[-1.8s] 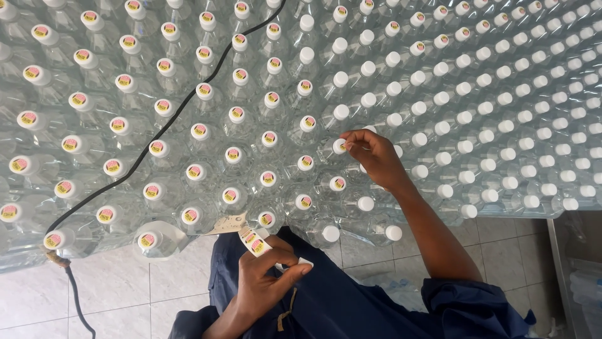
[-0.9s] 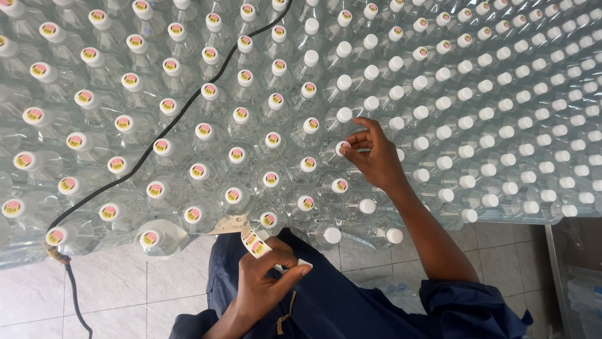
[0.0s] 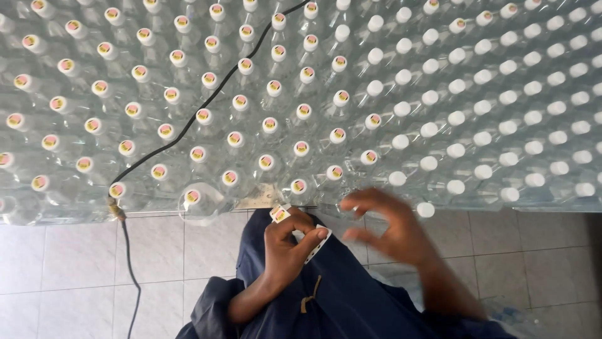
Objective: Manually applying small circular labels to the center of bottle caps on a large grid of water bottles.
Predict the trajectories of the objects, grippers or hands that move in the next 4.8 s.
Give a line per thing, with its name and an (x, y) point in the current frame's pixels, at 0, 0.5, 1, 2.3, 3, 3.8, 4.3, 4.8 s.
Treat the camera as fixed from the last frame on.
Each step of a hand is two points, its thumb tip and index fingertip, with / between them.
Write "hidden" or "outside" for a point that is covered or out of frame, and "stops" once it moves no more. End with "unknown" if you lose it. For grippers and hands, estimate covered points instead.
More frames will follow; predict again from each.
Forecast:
strip of round pink and yellow labels: (281, 216) (255, 247) (270, 259) (297, 234) (296, 230) (302, 234) (300, 234) (298, 231)
round pink and yellow label: hidden (306, 258) (318, 285) (363, 206) stops
round pink and yellow label: hidden hidden hidden hidden hidden (350, 250) (409, 183) (404, 180)
left hand: (325, 230)/(312, 240) (296, 270)/(303, 258) (314, 291)/(306, 288) (341, 265)/(330, 266) (339, 258)/(330, 260) (345, 255)/(345, 248) (347, 264)/(334, 263) (344, 259)/(331, 259)
right hand: (345, 235)/(344, 206) (305, 265)/(306, 248) (324, 289)/(324, 286) (364, 208)/(388, 182) (369, 226)/(370, 211) (351, 253)/(349, 246) (409, 182)/(408, 178) (405, 181)/(405, 177)

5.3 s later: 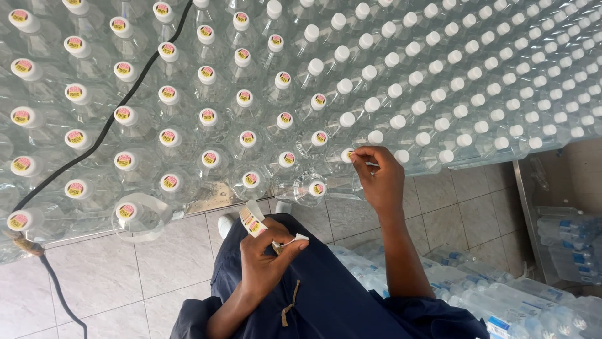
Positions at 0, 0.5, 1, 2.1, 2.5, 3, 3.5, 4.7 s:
strip of round pink and yellow labels: (253, 224) (257, 224) (257, 217) (240, 229) (249, 227) stops
round pink and yellow label: hidden hidden hidden (291, 237) (324, 187) (352, 119) stops
left hand: (306, 242)/(292, 246) (309, 241)/(295, 247) (307, 233)/(293, 238) (292, 235)/(288, 231) (300, 247)/(288, 248) (302, 243)/(292, 245) (298, 239)/(288, 243) (292, 238)/(287, 238)
right hand: (353, 155)/(355, 155) (362, 144)/(353, 151) (305, 240)/(305, 211) (292, 241)/(289, 233) (332, 195)/(329, 196) (356, 119)/(352, 118) (351, 118)/(352, 118) (298, 237)/(297, 223)

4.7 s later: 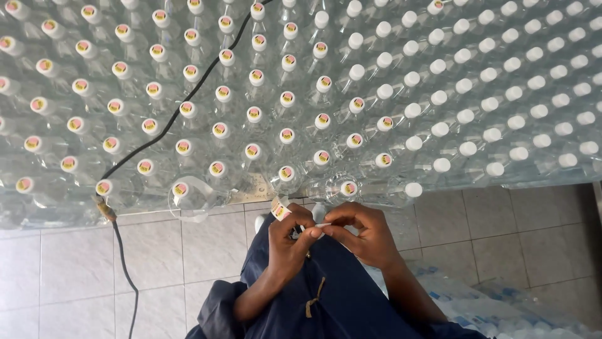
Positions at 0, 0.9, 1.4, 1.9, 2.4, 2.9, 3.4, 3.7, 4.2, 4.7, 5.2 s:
strip of round pink and yellow labels: (281, 212) (289, 214) (300, 212) (297, 214) (294, 215) (290, 216) (292, 216) (294, 215) (284, 203) (290, 201) (275, 215)
empty white backing paper strip: hidden hidden hidden hidden hidden hidden hidden hidden (364, 161) (365, 196) (347, 175)
round pink and yellow label: (323, 225) (425, 189) (418, 188) (417, 186) (412, 185) (416, 182) stops
left hand: (321, 228)/(316, 229) (327, 235)/(326, 234) (337, 235)/(335, 232) (336, 237)/(334, 236) (335, 238)/(331, 239) (329, 239)/(326, 237) (329, 235)/(327, 237) (331, 226)/(330, 225) (315, 209)/(315, 202) (328, 214)/(321, 201) (304, 225)/(302, 207)
right hand: (327, 229)/(326, 216) (427, 191)/(428, 186) (418, 190)/(418, 186) (414, 184)/(420, 183) (423, 181)/(416, 178) (371, 206)/(382, 205) (369, 207)/(379, 204) (330, 246)/(339, 218) (410, 166)/(419, 167) (396, 234)/(400, 235) (365, 243)/(372, 239)

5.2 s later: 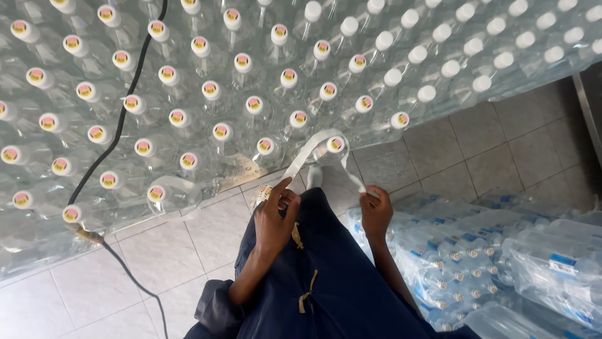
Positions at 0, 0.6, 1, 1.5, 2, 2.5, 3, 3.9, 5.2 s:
strip of round pink and yellow labels: (265, 194) (304, 215) (334, 192) (366, 185) (346, 162) (393, 177) (367, 204) (313, 179) (304, 168)
empty white backing paper strip: (328, 133) (317, 143) stops
round pink and yellow label: hidden hidden hidden hidden hidden hidden (409, 193) (401, 74) (395, 80)
left hand: (297, 196)/(290, 178) (307, 223)/(314, 202) (320, 200)/(325, 184) (357, 203)/(368, 197) (371, 180)/(385, 169) (399, 185)/(394, 177) (404, 193)/(398, 191) (352, 200)/(353, 196) (339, 184)/(341, 186)
right hand: (363, 195)/(369, 190) (327, 219)/(323, 202) (348, 197)/(345, 192) (398, 178)/(392, 177) (403, 203)/(397, 200) (413, 192)/(403, 179) (414, 198)/(405, 190) (407, 73)/(402, 69) (426, 94)/(408, 78)

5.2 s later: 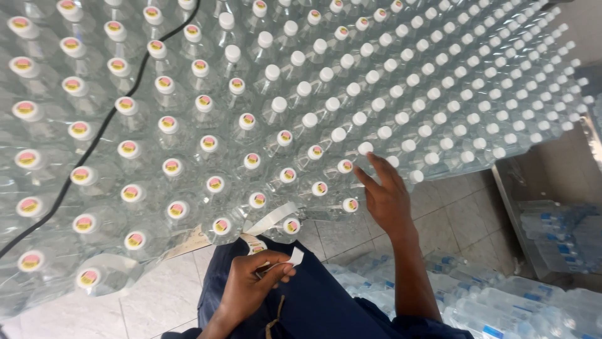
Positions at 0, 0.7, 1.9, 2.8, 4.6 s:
strip of round pink and yellow labels: (256, 247) (250, 246) (266, 244) (279, 236) hidden
round pink and yellow label: hidden (293, 257) (375, 184) (379, 178) (374, 182)
left hand: (289, 266)/(291, 266) (293, 263)/(289, 250) (311, 266)/(298, 269) (322, 260)/(306, 263) unknown
right hand: (371, 181)/(356, 167) (297, 260)/(291, 253) (376, 186)/(376, 182) (377, 180)/(380, 176) (381, 171)/(369, 176)

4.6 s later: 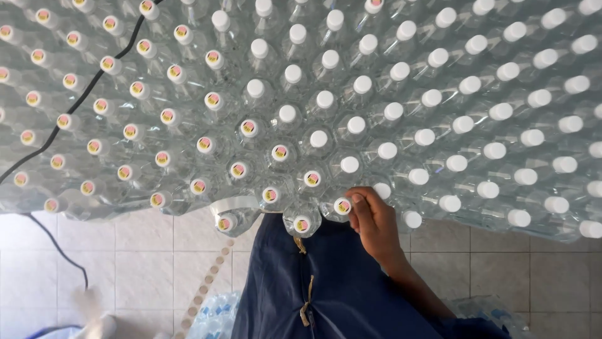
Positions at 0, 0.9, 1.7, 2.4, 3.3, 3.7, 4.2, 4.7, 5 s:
strip of round pink and yellow labels: hidden (249, 213) (243, 212) (241, 211) (224, 208) (221, 207) (220, 206) (215, 205) (215, 204)
round pink and yellow label: hidden (295, 229) (315, 143) (318, 141) (300, 144) (300, 144) hidden hidden hidden
round pink and yellow label: hidden hidden hidden hidden (268, 222) (262, 220) (291, 117) stops
right hand: (359, 198)/(346, 198) (300, 233)/(303, 217) (318, 144)/(321, 142) (313, 140)/(331, 118) (273, 226)/(273, 217) (267, 219)/(261, 213) (291, 116)/(294, 115) (292, 115)/(300, 112) (285, 111)/(296, 115)

